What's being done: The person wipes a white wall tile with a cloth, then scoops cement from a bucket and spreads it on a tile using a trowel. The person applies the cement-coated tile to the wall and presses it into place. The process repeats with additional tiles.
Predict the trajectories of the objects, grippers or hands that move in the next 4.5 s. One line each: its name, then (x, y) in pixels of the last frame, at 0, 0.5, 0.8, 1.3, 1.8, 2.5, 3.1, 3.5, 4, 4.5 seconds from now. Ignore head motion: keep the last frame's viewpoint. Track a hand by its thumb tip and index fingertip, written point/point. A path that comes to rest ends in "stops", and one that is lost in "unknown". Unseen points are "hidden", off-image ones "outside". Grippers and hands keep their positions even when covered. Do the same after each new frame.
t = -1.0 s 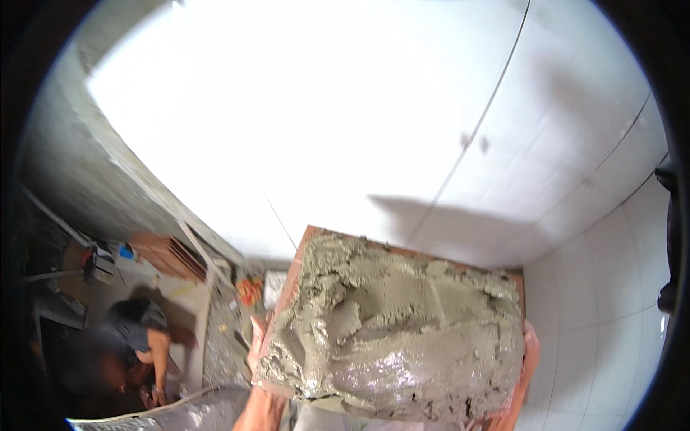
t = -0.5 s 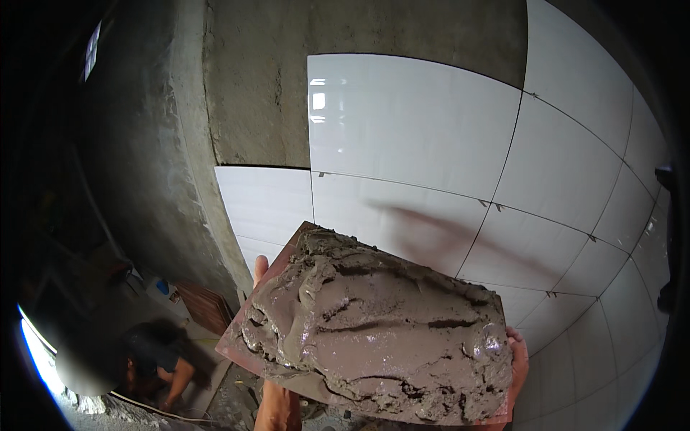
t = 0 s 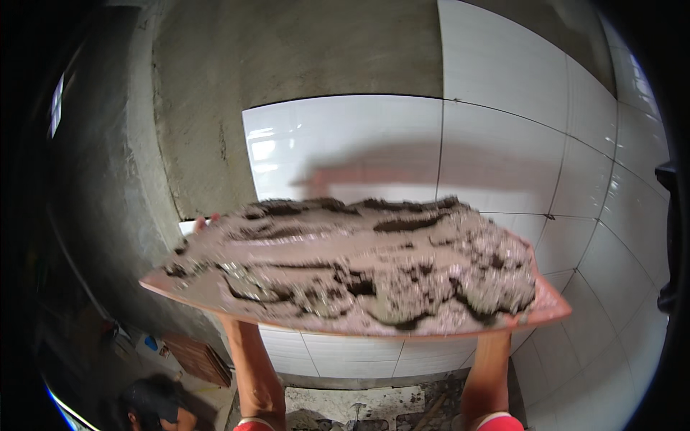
large white tile with cement-coated back: (356, 264) (320, 14) (319, 20) (334, 31) (332, 35) (329, 35) (329, 32) (327, 33) (322, 31) (320, 22)
left hand: (197, 252)/(199, 221) (164, 57)/(174, 68) (191, 27)/(185, 50) (208, 21)/(196, 40) (210, 24)/(203, 41) (218, 17)/(217, 44) (226, 14)/(222, 40) (227, 17)/(220, 38) (224, 17)/(216, 42) (221, 12)/(212, 43)
right hand: (513, 254)/(505, 236) (484, 24)/(485, 38) (453, 10)/(460, 27) (445, 22)/(450, 36) (445, 20)/(444, 39) (435, 18)/(454, 30) (429, 16)/(447, 30) (422, 13)/(446, 32) (419, 12)/(441, 35) (415, 15)/(440, 28)

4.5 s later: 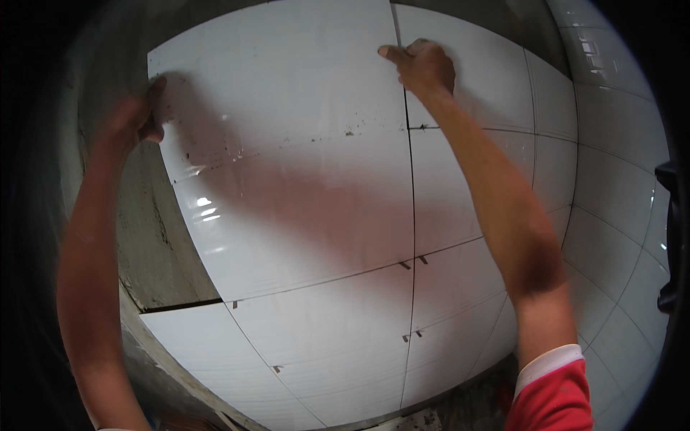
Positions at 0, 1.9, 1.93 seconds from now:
right hand: (379, 53)/(405, 64) (350, 33)/(344, 9) (343, 32)/(339, 6)

